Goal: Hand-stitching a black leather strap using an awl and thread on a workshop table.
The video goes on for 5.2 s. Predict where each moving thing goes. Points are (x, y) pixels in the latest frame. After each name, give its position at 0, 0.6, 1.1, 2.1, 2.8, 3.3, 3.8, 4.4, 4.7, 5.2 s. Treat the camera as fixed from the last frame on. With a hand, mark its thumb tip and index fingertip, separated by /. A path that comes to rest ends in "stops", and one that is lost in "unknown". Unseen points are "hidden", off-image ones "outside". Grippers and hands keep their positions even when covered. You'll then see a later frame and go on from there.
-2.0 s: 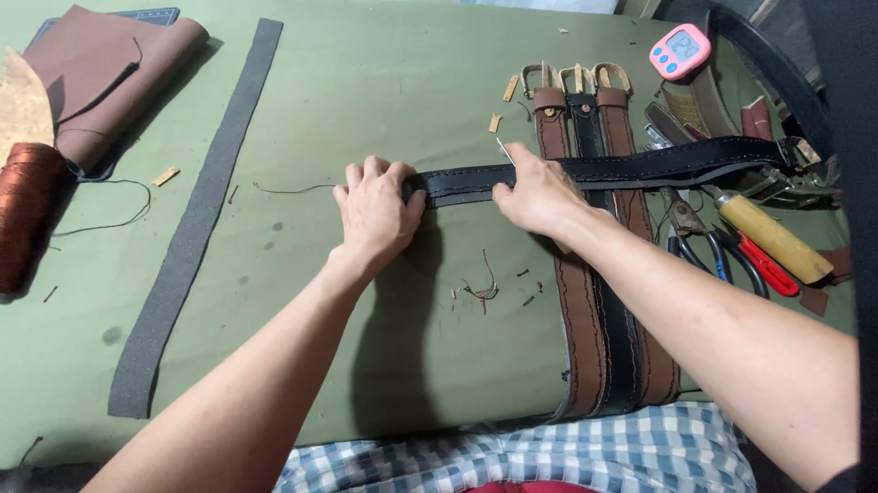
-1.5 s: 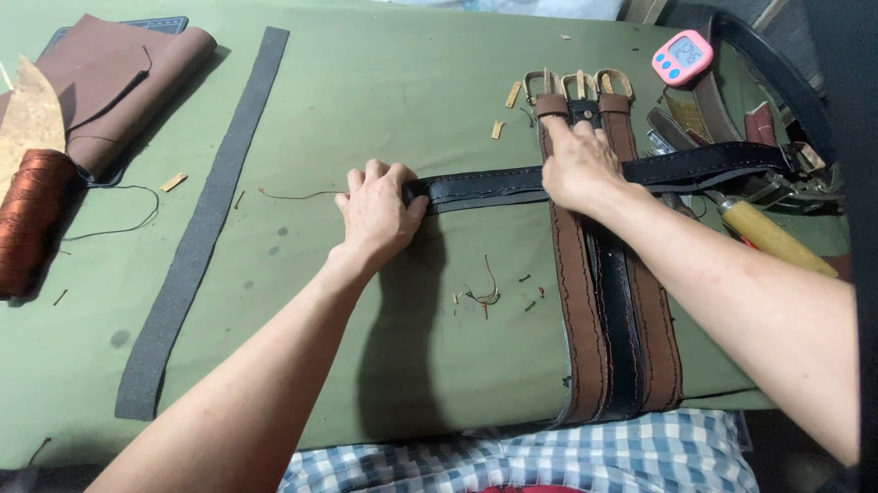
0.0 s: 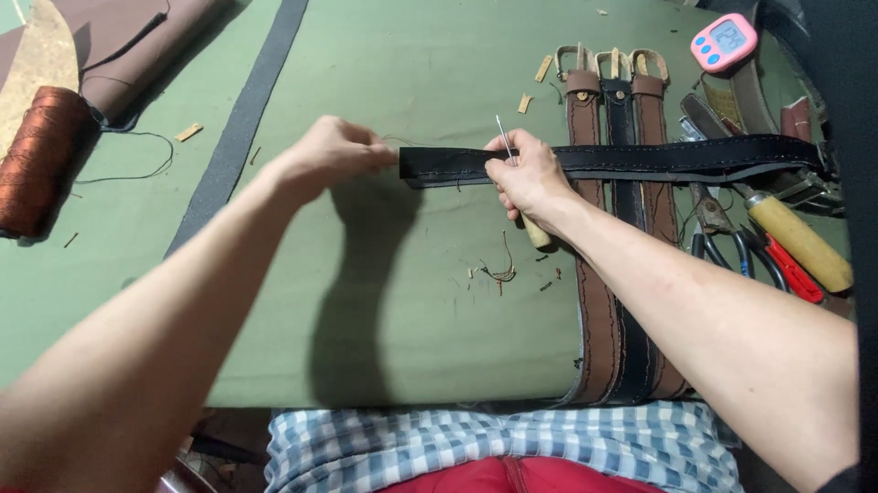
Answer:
wooden-handled awl: (524, 203) (520, 200) (519, 202) (520, 200) (494, 210) (489, 213) (488, 213) (488, 211) (486, 217) (487, 220)
brown stitching thread: (395, 151) (337, 176) (329, 180) (397, 254) (402, 252) (403, 254) (402, 253) (398, 253) (357, 241) (356, 250)
left hand: (394, 157)/(390, 162) (443, 163)/(441, 155) (423, 165)/(417, 160) (441, 157)/(444, 148) (449, 161)/(447, 162) (452, 159)/(450, 162) (452, 159)/(450, 161) (444, 160)/(446, 157) (443, 165)/(442, 163) (445, 172)/(441, 169)
right hand: (493, 165)/(488, 152) (493, 164)/(486, 151) (494, 165)/(486, 154) (496, 163)/(489, 154) (473, 170)/(479, 142) (460, 178)/(468, 146) (461, 179)/(466, 148) (463, 180)/(463, 153) (463, 172)/(462, 155) (459, 170)/(460, 163)

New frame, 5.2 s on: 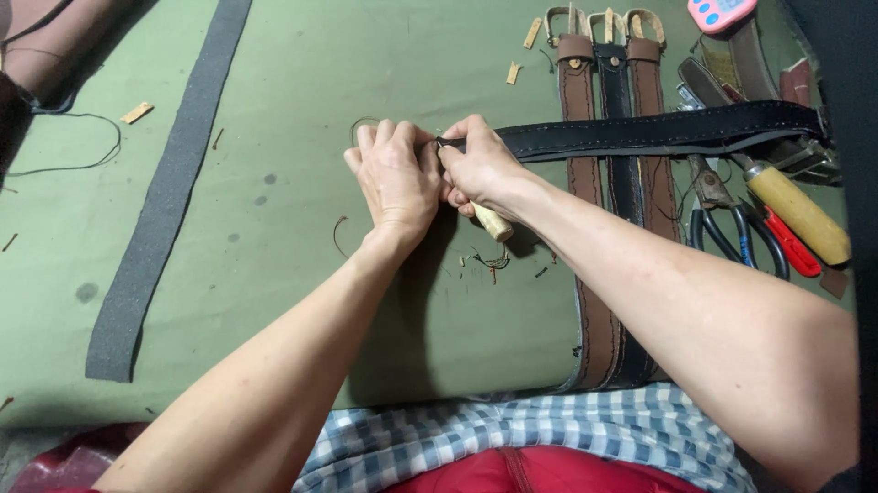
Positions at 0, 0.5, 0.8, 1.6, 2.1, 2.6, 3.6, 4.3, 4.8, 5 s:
wooden-handled awl: (477, 203) (470, 191) (469, 178) (474, 188) (467, 188) (476, 186) (476, 187) (474, 183) stops
brown stitching thread: (339, 238) (337, 237) (340, 235) (340, 238) (340, 223) (384, 229) (391, 224) (390, 219) (384, 234) (383, 232)
left hand: (430, 152)/(426, 149) (429, 139)/(423, 140) (431, 141)/(425, 144) (430, 146)/(425, 147) (399, 117)/(408, 125) (423, 138)/(431, 133) (445, 112)/(442, 110) (405, 121)/(402, 120) (436, 142)/(430, 129) (432, 136)/(427, 126)
right hand: (446, 149)/(446, 141) (454, 170)/(468, 130) (456, 190)/(459, 133) (454, 158)/(442, 130) (452, 163)/(447, 130) (455, 168)/(454, 123) (455, 172)/(454, 127) (453, 170)/(453, 127) (448, 171)/(454, 136) (450, 174)/(444, 141)

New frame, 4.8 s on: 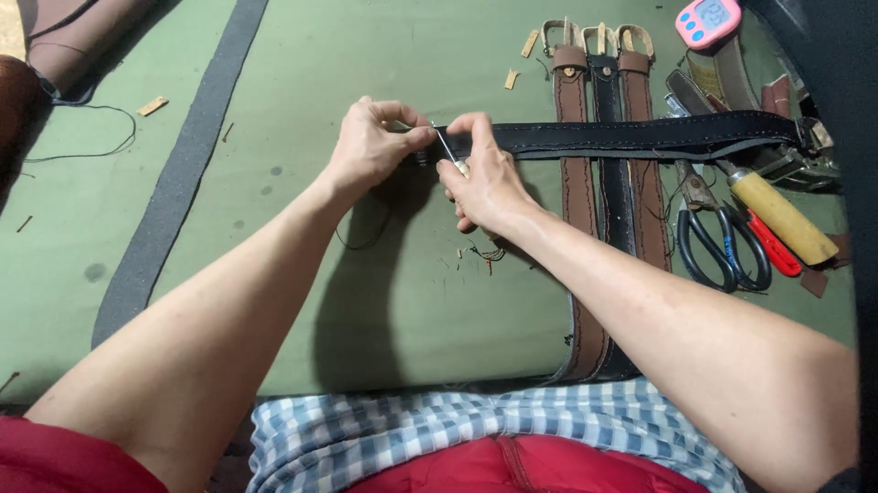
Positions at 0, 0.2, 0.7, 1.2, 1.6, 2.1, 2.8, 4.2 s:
wooden-handled awl: (466, 178) (465, 176) (463, 186) (462, 184) (466, 157) (464, 175) (470, 164) (499, 151)
left hand: (434, 139)/(429, 127) (430, 134)/(427, 125) (421, 127)/(423, 128) (423, 125)/(420, 139) (421, 119)/(405, 139) (426, 120)/(424, 131) (429, 123)/(429, 130) (414, 123)/(414, 130)
right hand: (445, 164)/(451, 132) (447, 168)/(442, 138) (437, 156)/(438, 127) (433, 157)/(441, 118) (448, 152)/(441, 106) (437, 152)/(437, 112) (447, 147)/(442, 112) (467, 137)/(464, 124)

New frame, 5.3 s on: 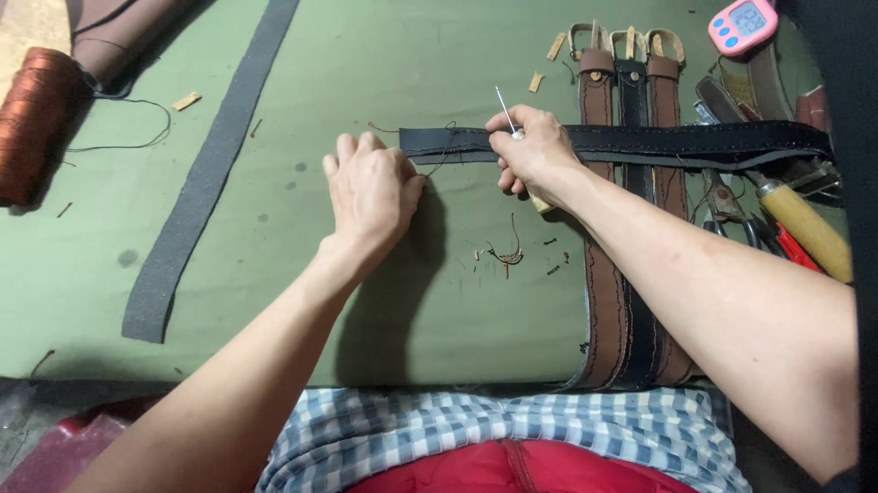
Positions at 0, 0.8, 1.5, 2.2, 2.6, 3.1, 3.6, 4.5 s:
wooden-handled awl: (523, 153) (527, 145) (523, 148) (501, 142) (512, 156) (517, 157) (506, 160) (497, 157)
brown stitching thread: (439, 162) (421, 202) (463, 132) (456, 119) (463, 128) (453, 127) (454, 126) (445, 124)
left hand: (417, 183)/(409, 183) (456, 129)/(451, 130) (451, 126)/(439, 127) (468, 135)/(448, 115) (467, 138)/(449, 113) (435, 130)/(437, 117) (447, 129)/(443, 131) (424, 130)/(434, 123)
right hand: (500, 141)/(490, 131) (482, 131)/(481, 113) (485, 133)/(480, 131) (459, 117)/(457, 119) (461, 122)/(473, 141) (463, 128)/(479, 132) (463, 127)/(472, 134) (455, 127)/(462, 134)

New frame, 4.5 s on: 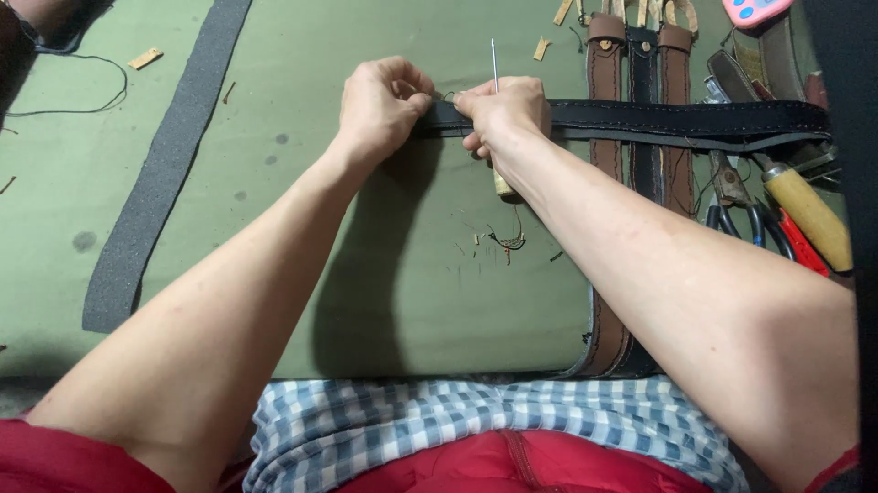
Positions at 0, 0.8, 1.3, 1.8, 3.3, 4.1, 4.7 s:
wooden-handled awl: (501, 134) (502, 133) (511, 136) (543, 137) (534, 132) (533, 133) (533, 121)
brown stitching thread: (444, 96) (445, 96) (447, 98) (378, 98) (412, 101) (305, 102) (289, 99)
left hand: (420, 101)/(432, 94) (425, 100)/(435, 91) (424, 91)/(423, 98) (303, 96)/(311, 104) (362, 88)/(351, 102) (441, 99)/(434, 97) (425, 107)/(412, 111)
right hand: (456, 99)/(464, 108) (457, 98)/(463, 104) (486, 76)/(481, 87) (503, 119)/(508, 109) (495, 122)/(496, 103) (494, 120)/(498, 102) (484, 110)/(491, 99)

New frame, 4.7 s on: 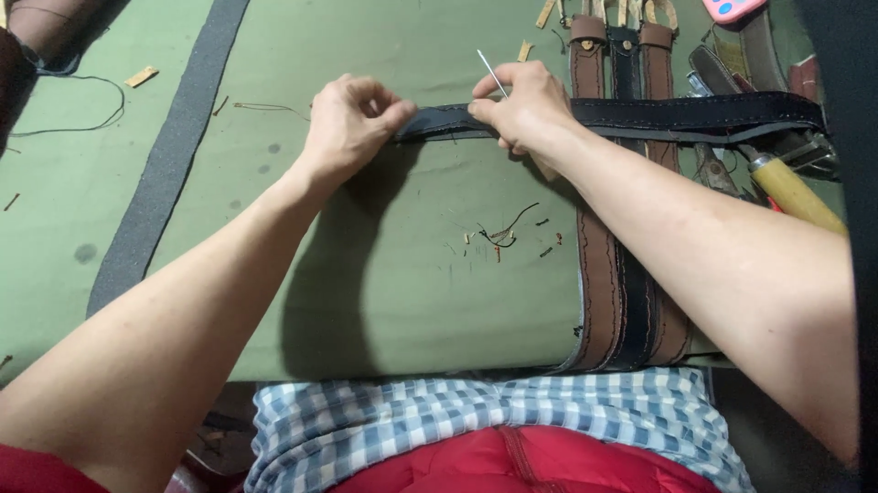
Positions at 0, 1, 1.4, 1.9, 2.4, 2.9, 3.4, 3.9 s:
brown stitching thread: (281, 108) (281, 108) (420, 103) (277, 99) (275, 101) (309, 110) stops
left hand: (414, 111)/(401, 115) (424, 103)/(422, 111) (394, 104)/(399, 113) (405, 107)/(400, 112) (400, 103)/(397, 113) (443, 105)/(441, 102) (417, 106)/(418, 110) (428, 97)/(428, 93)

